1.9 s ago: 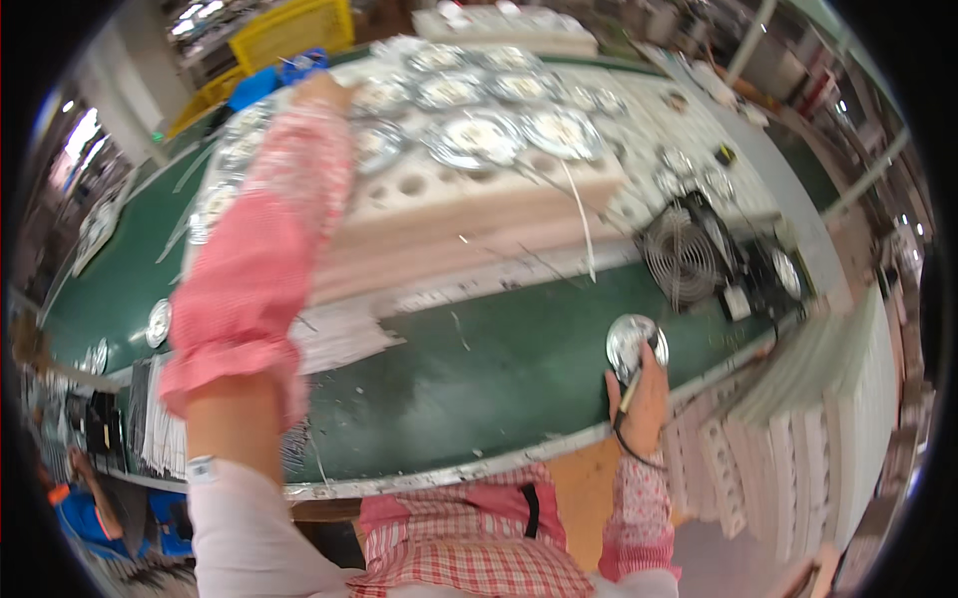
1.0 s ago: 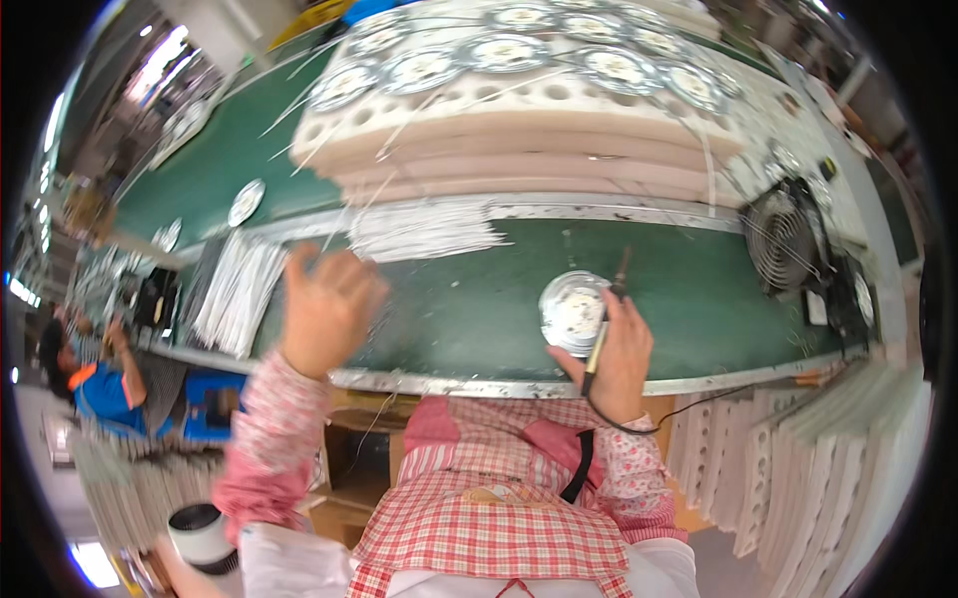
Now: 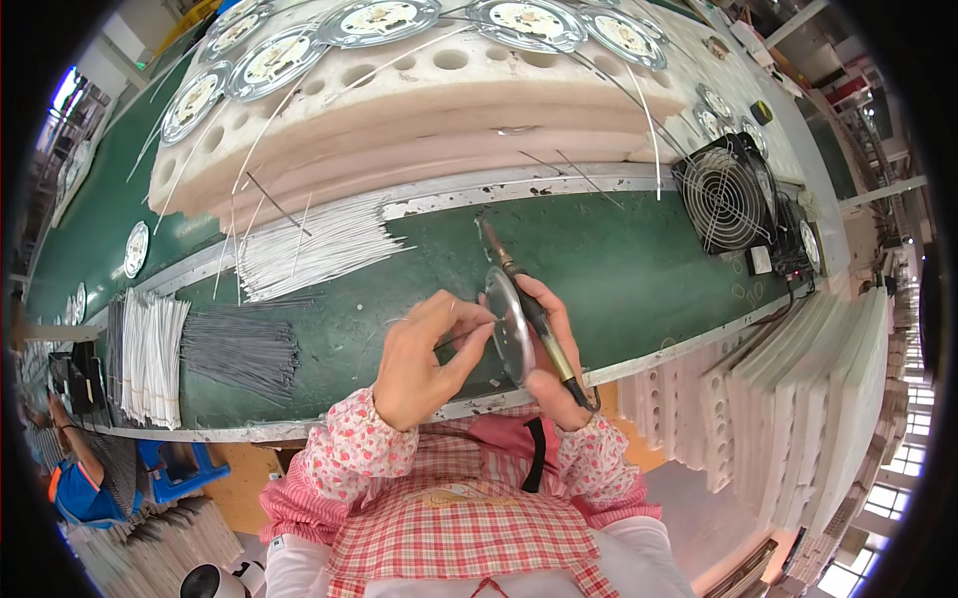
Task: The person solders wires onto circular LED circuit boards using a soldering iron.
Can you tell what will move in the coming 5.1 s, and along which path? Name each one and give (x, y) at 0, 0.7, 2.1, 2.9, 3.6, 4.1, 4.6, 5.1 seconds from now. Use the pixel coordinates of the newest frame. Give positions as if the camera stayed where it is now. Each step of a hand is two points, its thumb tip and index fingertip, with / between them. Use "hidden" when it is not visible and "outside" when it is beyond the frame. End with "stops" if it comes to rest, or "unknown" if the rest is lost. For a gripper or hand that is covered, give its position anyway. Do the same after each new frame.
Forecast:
soldering iron: (536, 314) (517, 316) (566, 380) (580, 352) (528, 318) (541, 389) (560, 317) (556, 328)
round silver LED board: (507, 324) (475, 332) (485, 332) (485, 332) (483, 330) (505, 385) (510, 308) (517, 319)
thin silver solder wire: (398, 318) (384, 316) (368, 341) (373, 360) (375, 368) (387, 339) (402, 307) (408, 324)
short gray wire: (464, 332) hidden hidden hidden hidden hidden (438, 206) hidden
short white wire: hidden hidden hidden hidden hidden (348, 250) (386, 330) (384, 340)
left hand: (482, 333)/(485, 321) (474, 337)/(450, 324) (461, 353)/(455, 351) (460, 350)/(466, 338) (452, 356)/(477, 325) (340, 236)/(344, 226) (493, 322)/(498, 310) (489, 336)/(500, 326)
right hand: (523, 386)/(523, 275) (453, 375)/(506, 301) (549, 371)/(542, 359) (561, 337)/(552, 334) (502, 357)/(519, 305) (528, 404)/(534, 370) (522, 322)/(547, 293) (518, 336)/(540, 308)

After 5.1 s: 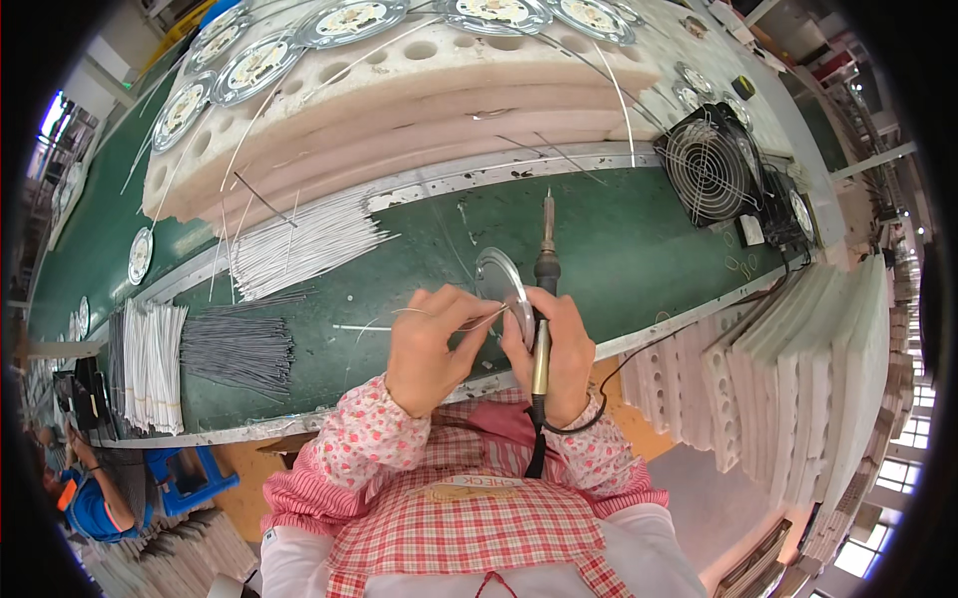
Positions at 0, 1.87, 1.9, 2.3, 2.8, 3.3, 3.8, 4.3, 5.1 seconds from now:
soldering iron: (545, 306) (542, 368) (542, 368) (559, 350) (552, 361) (514, 308) outside outside (565, 399)
round silver LED board: (504, 299) (463, 315) (463, 315) (463, 315) (463, 315) (473, 317) outside outside hidden
round silver LED board: (139, 256) (139, 256) (139, 256) (139, 256) (139, 256) (139, 256) (180, 300) (216, 333) (507, 294)
thin silver solder wire: (398, 311) (369, 306) (370, 306) (375, 306) (352, 341) (297, 357) (245, 373) (198, 387) (448, 361)
short white wire: (374, 327) (341, 340) (342, 340) (344, 341) (333, 344) (402, 338) hidden hidden hidden
left hand: (479, 319)/(489, 308) (447, 326)/(443, 318) (449, 325)/(445, 318) (450, 321)/(447, 314) (426, 338)/(455, 306) (366, 293)/(370, 278) (143, 255)/(139, 261) (241, 362)/(226, 326) (520, 410)/(518, 392)
right hand: (507, 317)/(526, 287) (529, 360)/(513, 345) (528, 359)/(513, 344) (550, 337)/(527, 334) (550, 343)/(526, 340) (474, 367)/(509, 283) (517, 54)/outside outside (538, 416)/(543, 403)

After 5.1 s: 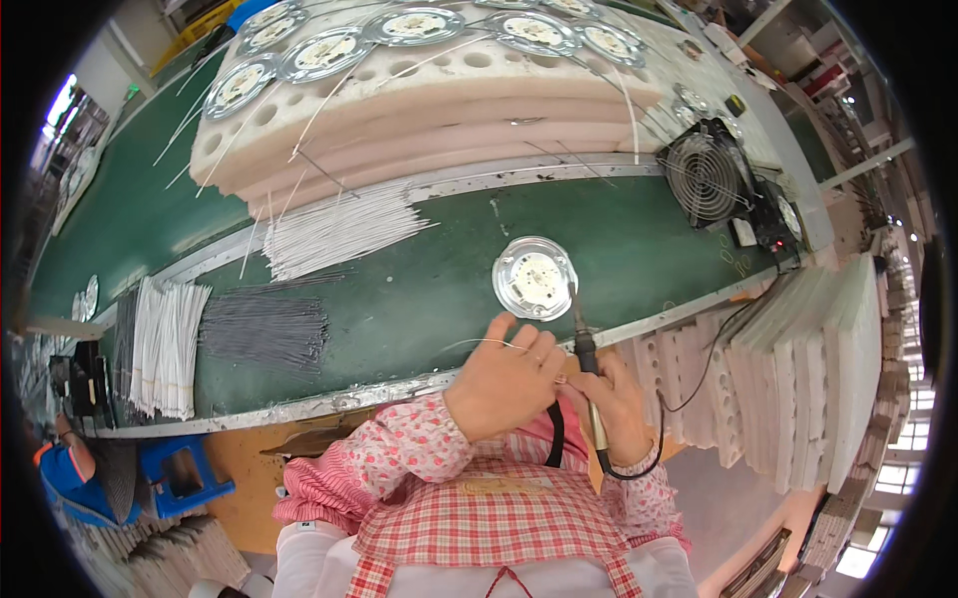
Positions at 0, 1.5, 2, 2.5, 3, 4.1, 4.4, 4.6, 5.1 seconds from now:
soldering iron: (588, 374) (560, 282) (540, 284) (525, 284) (543, 299) (580, 341) (577, 341) (579, 340) (546, 355)
round silver LED board: (534, 278) (528, 283) (494, 295) (487, 302) (490, 305) (494, 303) (494, 303) (494, 303) (511, 348)
thin silver solder wire: (479, 341) (398, 287) (386, 290) (383, 299) (388, 279) (403, 302) (390, 329) (387, 344) (350, 229)
short gray wire: hidden (493, 287) (462, 293) hidden hidden hidden hidden hidden hidden
left hand: (546, 386)/(545, 368) (500, 298)/(505, 286) (468, 308)/(473, 291) (462, 306)/(465, 294) (480, 289)/(457, 277) (488, 320)/(478, 325) (465, 333)/(482, 304) (457, 339)/(481, 302) (410, 235)/(409, 225)
right hand: (563, 393)/(569, 378) (555, 297)/(526, 248) (482, 352)/(529, 252) (464, 360)/(510, 254) (504, 347)/(535, 280) (561, 329)/(541, 322) (566, 330)/(542, 324) (560, 332)/(542, 319) (516, 389)/(533, 330)

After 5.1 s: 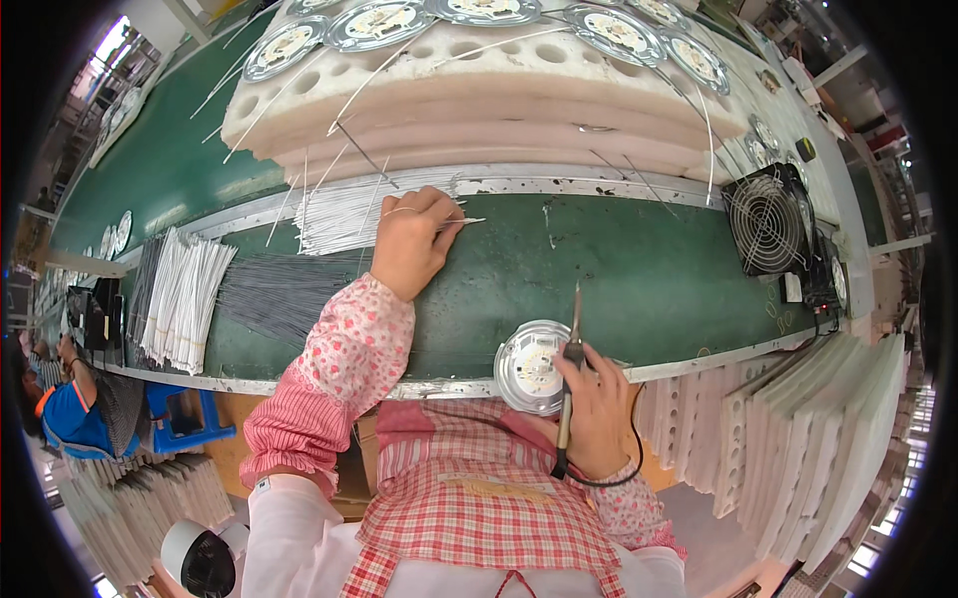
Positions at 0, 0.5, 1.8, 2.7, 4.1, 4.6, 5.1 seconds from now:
soldering iron: (570, 381) (603, 330) (564, 302) (596, 376) (641, 365) (710, 33) outside
round silver LED board: (537, 366) (560, 286) (524, 312) (531, 314) (599, 319) outside outside
round silver LED board: hidden hidden hidden hidden (131, 216) (158, 207) (120, 177)
thin silver solder wire: (392, 211) (443, 260) (438, 278) (437, 279) hidden hidden hidden
short gray wire: hidden (500, 194) hidden (622, 295) hidden hidden hidden
short white wire: (461, 221) (433, 269) (405, 302) (405, 286) (506, 299) hidden hidden
left hand: (454, 228)/(455, 217) (527, 289)/(539, 273) (538, 309)/(516, 298) (506, 331)/(502, 329) (160, 212)/(146, 223) (165, 202)/(150, 211) (113, 199)/(112, 182)
right hand: (533, 407)/(563, 354) (571, 317)/(586, 291) (502, 350)/(563, 265) (584, 368)/(573, 351) (583, 351)/(652, 286) (621, 47)/outside outside

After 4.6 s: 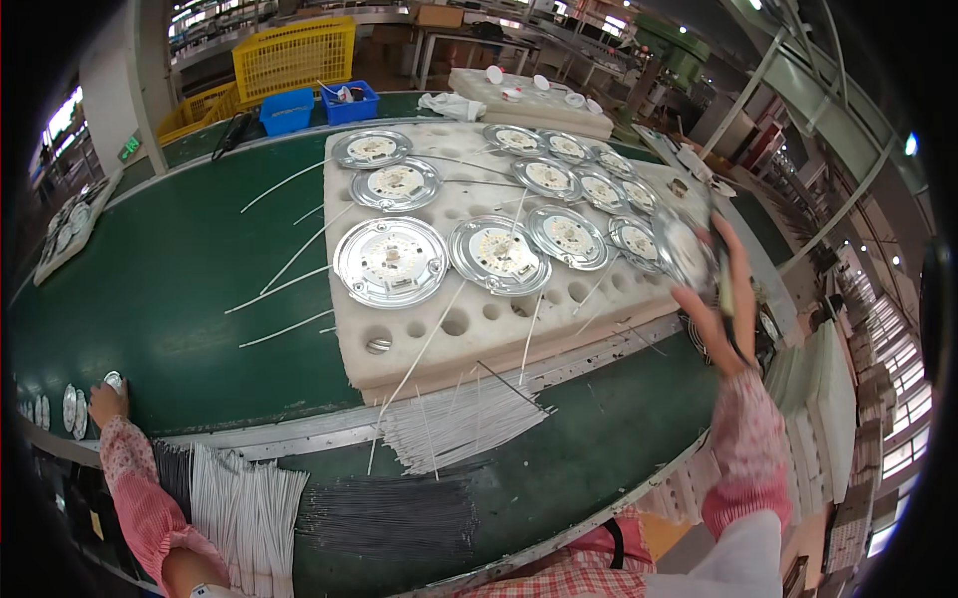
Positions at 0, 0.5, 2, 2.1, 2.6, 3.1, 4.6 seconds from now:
soldering iron: (723, 277) (586, 189) (642, 446) (649, 448) (643, 452) (634, 440) (607, 466)
round silver LED board: (681, 251) (512, 183) hidden hidden hidden hidden hidden
round silver LED board: (112, 386) (88, 354) (638, 454) (641, 452) (636, 460) (620, 457) (584, 476)
thin silver solder wire: hidden hidden (541, 481) (545, 479) (549, 485) hidden (523, 464)
short gray wire: hidden hidden (591, 469) (594, 467) (596, 475) (529, 512) hidden
left hand: (120, 381)/(103, 388) (84, 385)/(80, 359) (599, 469)/(604, 459) (604, 466)/(609, 456) (606, 475)/(609, 464) (598, 459)/(590, 463) (577, 466)/(572, 462)
right hand: (673, 289)/(717, 217) (550, 221)/(579, 156) (660, 475)/(609, 422) (668, 467)/(608, 423) (661, 481)/(607, 429) (595, 509)/(622, 427) (576, 515)/(604, 447)

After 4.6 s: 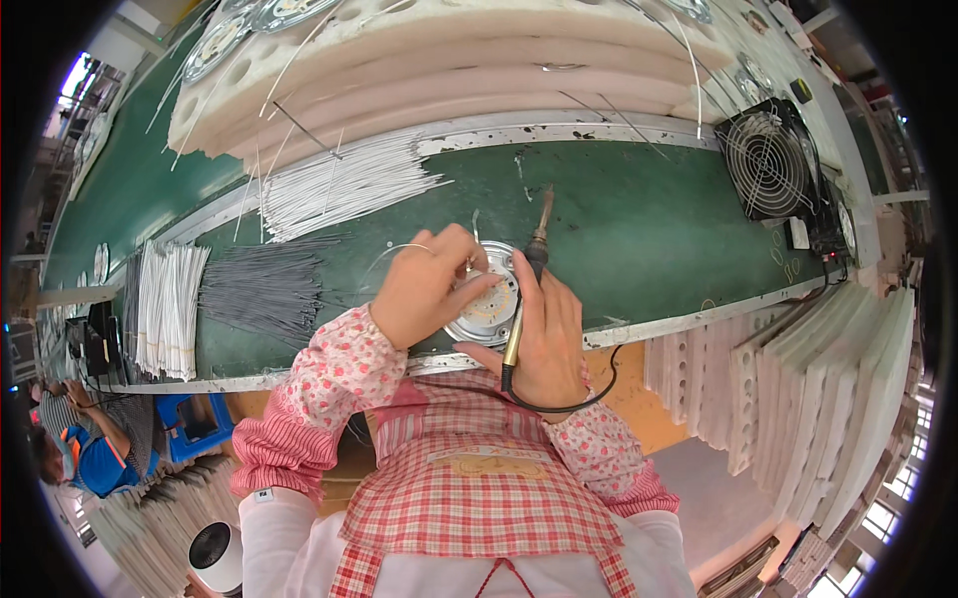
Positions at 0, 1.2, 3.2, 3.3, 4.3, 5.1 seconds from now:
soldering iron: (527, 292) (571, 357) (591, 290) (591, 290) (554, 269) (583, 342)
round silver LED board: (485, 293) (499, 294) (546, 249) (546, 249) (507, 279) (505, 282)
thin silver solder wire: (395, 248) (392, 273) (411, 255) (411, 255) hidden (403, 262)
short gray wire: hidden hidden (436, 189) (436, 189) hidden (589, 260)
short white wire: hidden hidden (398, 286) (398, 286) (372, 327) (350, 306)
left hand: (482, 275)/(475, 267) (475, 322)/(463, 323) (513, 272)/(519, 258) (514, 271)/(520, 257) (479, 282)/(484, 273) (485, 282)/(469, 282)
right hand: (466, 347)/(520, 257) (554, 354)/(542, 328) (559, 283)/(574, 251) (558, 283)/(573, 250) (483, 344)/(540, 219) (566, 327)/(560, 303)

